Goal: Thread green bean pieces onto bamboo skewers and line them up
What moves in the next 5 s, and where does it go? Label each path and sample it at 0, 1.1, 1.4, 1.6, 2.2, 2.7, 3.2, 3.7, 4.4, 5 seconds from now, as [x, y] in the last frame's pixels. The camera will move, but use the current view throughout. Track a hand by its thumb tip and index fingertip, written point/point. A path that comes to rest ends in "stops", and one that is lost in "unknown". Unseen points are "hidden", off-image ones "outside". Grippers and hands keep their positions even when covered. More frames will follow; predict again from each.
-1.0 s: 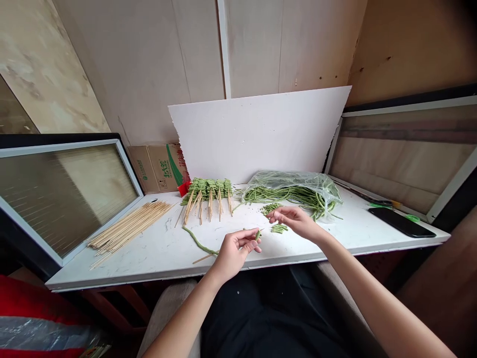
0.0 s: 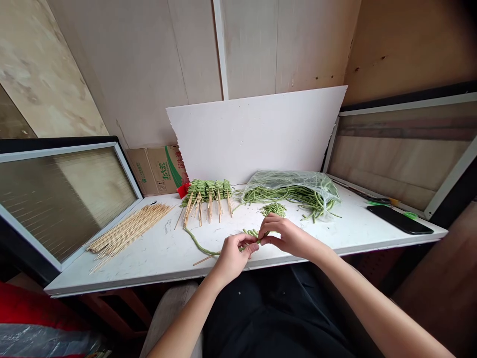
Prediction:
long green bean: [217, 255] [219, 250] [218, 250] [218, 250] [222, 250] [233, 243] [236, 247] [224, 249] stops
short green bean piece: hidden hidden hidden hidden hidden hidden [258, 239] [279, 219] [284, 226] hidden
left hand: [261, 244]/[260, 243] [260, 238]/[256, 238] [260, 239]/[257, 238] [262, 243]/[259, 237] [262, 245]/[257, 237] [255, 243]/[255, 242] [256, 241]/[255, 245] [268, 250]/[264, 251] [266, 251]/[266, 249] [263, 249]/[254, 224]
right hand: [259, 239]/[259, 243] [279, 217]/[278, 219] [280, 218]/[282, 222] [275, 218]/[274, 217] [264, 241]/[265, 238] [256, 245]/[256, 241] [259, 239]/[260, 239] [277, 216]/[280, 220] [282, 228]/[286, 229] [266, 254]/[260, 245]

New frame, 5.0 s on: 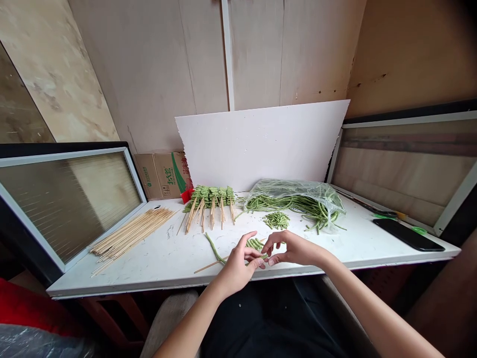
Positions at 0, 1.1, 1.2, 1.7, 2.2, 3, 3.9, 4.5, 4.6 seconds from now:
long green bean: [226, 261] [242, 257] [244, 258] [243, 258] [239, 254] [240, 260] [246, 258] [244, 252] [244, 254]
left hand: [265, 258]/[257, 233] [262, 254]/[264, 256] [261, 257]/[263, 260] [258, 264]/[265, 269] [261, 254]/[265, 264] [267, 260]/[267, 260] [262, 259]/[261, 250] stops
right hand: [268, 264]/[263, 254] [261, 253]/[261, 251] [264, 251]/[262, 255] [269, 254]/[262, 262] [266, 243]/[264, 245] unknown

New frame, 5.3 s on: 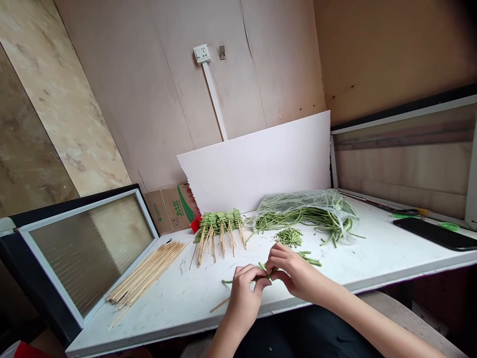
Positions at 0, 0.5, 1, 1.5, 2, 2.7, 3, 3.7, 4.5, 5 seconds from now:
long green bean: [251, 279] [252, 281] [241, 277] [243, 276] [257, 270] [260, 283] [254, 287] [252, 284] [263, 280] [264, 268]
short green bean piece: hidden [273, 270] [303, 254] hidden hidden hidden hidden hidden hidden hidden
short green bean piece: hidden hidden hidden hidden hidden hidden [273, 277] [305, 254] hidden hidden
left hand: [266, 278]/[270, 279] [262, 275]/[267, 279] [254, 266]/[260, 261] [254, 267]/[255, 252] [262, 272]/[262, 266] [262, 280]/[270, 285] [268, 281]/[271, 290] [268, 278]/[268, 277] [271, 280]/[267, 267] [264, 271]/[263, 269]
right hand: [273, 269]/[269, 277] [268, 270]/[270, 272] [300, 248]/[303, 250] [287, 248]/[287, 248] [271, 269]/[266, 268] [271, 274]/[270, 284] [273, 278]/[273, 279] [300, 251]/[305, 253] [267, 286]/[262, 285] [275, 270]/[272, 268]

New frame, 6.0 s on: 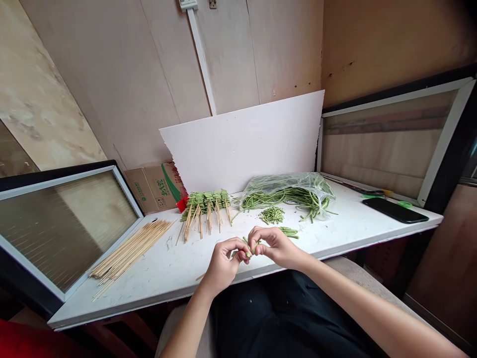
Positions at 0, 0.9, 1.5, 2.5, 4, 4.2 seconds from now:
long green bean: [242, 254] [240, 257] [241, 257] [242, 259] [257, 250] [256, 250]
short green bean piece: [254, 246] [281, 225] [272, 251] [280, 231] hidden hidden
left hand: [249, 249]/[251, 256] [257, 252]/[257, 253] [257, 252]/[258, 253] [259, 255]/[258, 254] stops
right hand: [251, 249]/[252, 252] [274, 222]/[278, 226] [278, 258]/[280, 252] [277, 229]/[280, 231] [257, 256]/[257, 251] [257, 252]/[257, 251]

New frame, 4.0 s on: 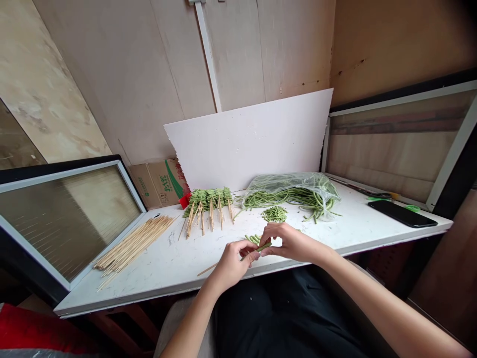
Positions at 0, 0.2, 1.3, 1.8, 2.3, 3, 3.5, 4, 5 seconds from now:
long green bean: [259, 249] [259, 249] [259, 254] [259, 256] [259, 256] [260, 260] [261, 261] [259, 257] [251, 259]
left hand: [263, 252]/[261, 250] [263, 254]/[261, 251] [262, 258]/[262, 259] [258, 259]/[262, 265] [256, 262]/[262, 269] [256, 265]/[266, 273] [255, 264]/[265, 273] [259, 256]/[264, 268] [262, 255]/[263, 262]
right hand: [260, 254]/[260, 249] [259, 251]/[260, 249] [260, 251]/[260, 254] [261, 254]/[259, 257] [261, 257]/[260, 259] [259, 259]/[261, 262] [260, 260]/[261, 263] [262, 257]/[261, 256] [280, 218]/[283, 220]

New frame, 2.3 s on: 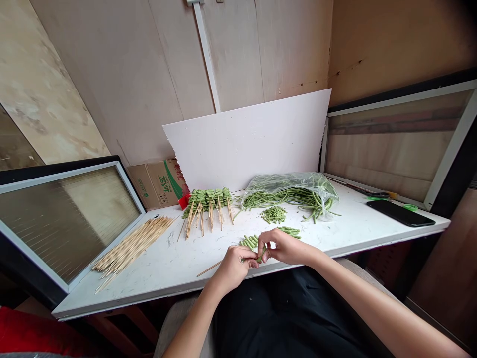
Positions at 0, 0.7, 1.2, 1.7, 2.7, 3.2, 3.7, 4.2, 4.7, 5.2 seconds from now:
long green bean: [258, 257] [259, 261] [260, 261] [258, 258] [250, 259] [245, 254] [255, 248] [255, 244] [253, 247] [240, 248]
left hand: [255, 262]/[261, 269] [255, 265]/[265, 273] [254, 264]/[264, 274] [258, 257]/[263, 269] [262, 255]/[263, 263] [259, 251]/[259, 244] [261, 251]/[256, 238] [255, 245]/[254, 243] [251, 249]/[255, 247] [248, 239]/[250, 244]
right hand: [260, 257]/[259, 260] [259, 259]/[260, 263] [259, 261]/[260, 263] [261, 257]/[260, 256] [279, 218]/[282, 220] [273, 224]/[274, 226] [257, 253]/[255, 249] [259, 245]/[258, 241] [256, 243]/[255, 248] [260, 236]/[260, 235]

